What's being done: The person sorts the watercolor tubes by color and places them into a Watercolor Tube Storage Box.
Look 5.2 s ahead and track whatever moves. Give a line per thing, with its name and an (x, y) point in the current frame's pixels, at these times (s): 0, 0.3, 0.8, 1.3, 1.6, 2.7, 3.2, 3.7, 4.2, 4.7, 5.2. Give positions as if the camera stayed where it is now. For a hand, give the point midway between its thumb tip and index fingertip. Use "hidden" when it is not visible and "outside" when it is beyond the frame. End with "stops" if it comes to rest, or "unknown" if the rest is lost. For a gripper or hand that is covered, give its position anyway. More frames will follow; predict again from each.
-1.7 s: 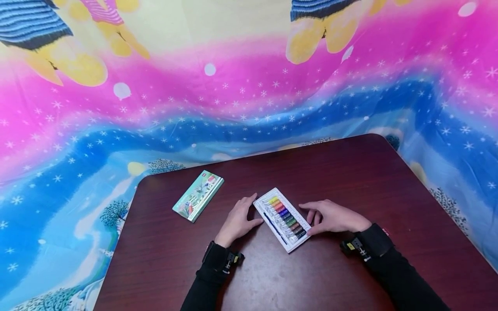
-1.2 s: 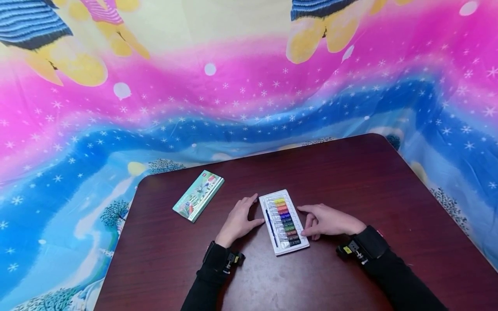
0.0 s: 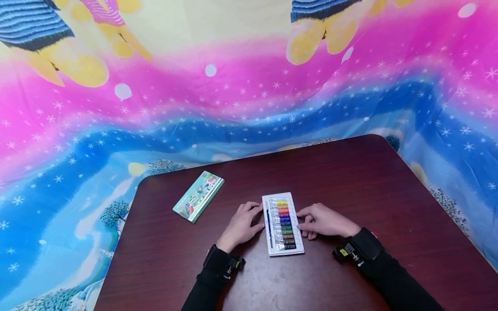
green illustrated watercolor box sleeve: (198, 196) (198, 196) (198, 196) (198, 196) (198, 196) (241, 185) (249, 185) (255, 176) (263, 175) (269, 175) (270, 175)
left hand: (264, 215) (266, 220) (268, 228) (263, 220) (233, 203) (229, 192) (242, 188) (247, 182) (255, 181) (260, 183) (261, 186)
right hand: (296, 222) (297, 225) (298, 228) (300, 226) (301, 223) (285, 183) (269, 178) (276, 181) (282, 186) (288, 189) (291, 213)

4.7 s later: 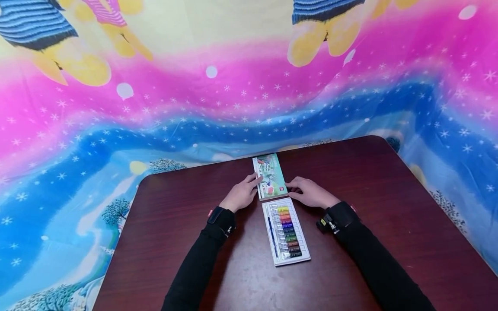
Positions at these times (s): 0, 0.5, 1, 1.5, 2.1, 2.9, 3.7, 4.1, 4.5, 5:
white tray of watercolor tubes: (286, 231) (286, 231) (283, 228) (286, 225) (291, 215) (299, 202) stops
green illustrated watercolor box sleeve: (269, 176) (270, 176) (270, 177) (266, 178) (257, 182) (255, 192) (252, 200) stops
left hand: (260, 184) (261, 187) (262, 187) (258, 191) (254, 195) (257, 194) (254, 201) stops
right hand: (288, 190) (290, 214) (287, 239) (301, 233) (303, 222) (316, 202) stops

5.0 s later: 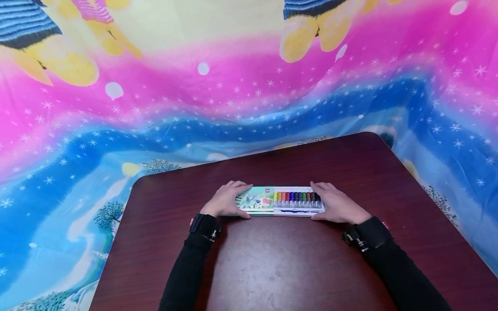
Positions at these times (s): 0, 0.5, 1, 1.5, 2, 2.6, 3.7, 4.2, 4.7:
green illustrated watercolor box sleeve: (250, 200) (251, 199) (253, 199) (257, 198) (263, 198) (261, 198) (273, 199) stops
left hand: (252, 201) (254, 201) (256, 200) (261, 199) (266, 199) (247, 199) (257, 196) stops
right hand: (312, 201) (310, 201) (307, 201) (305, 201) (301, 201) (309, 202) (295, 200) (291, 201) (290, 201)

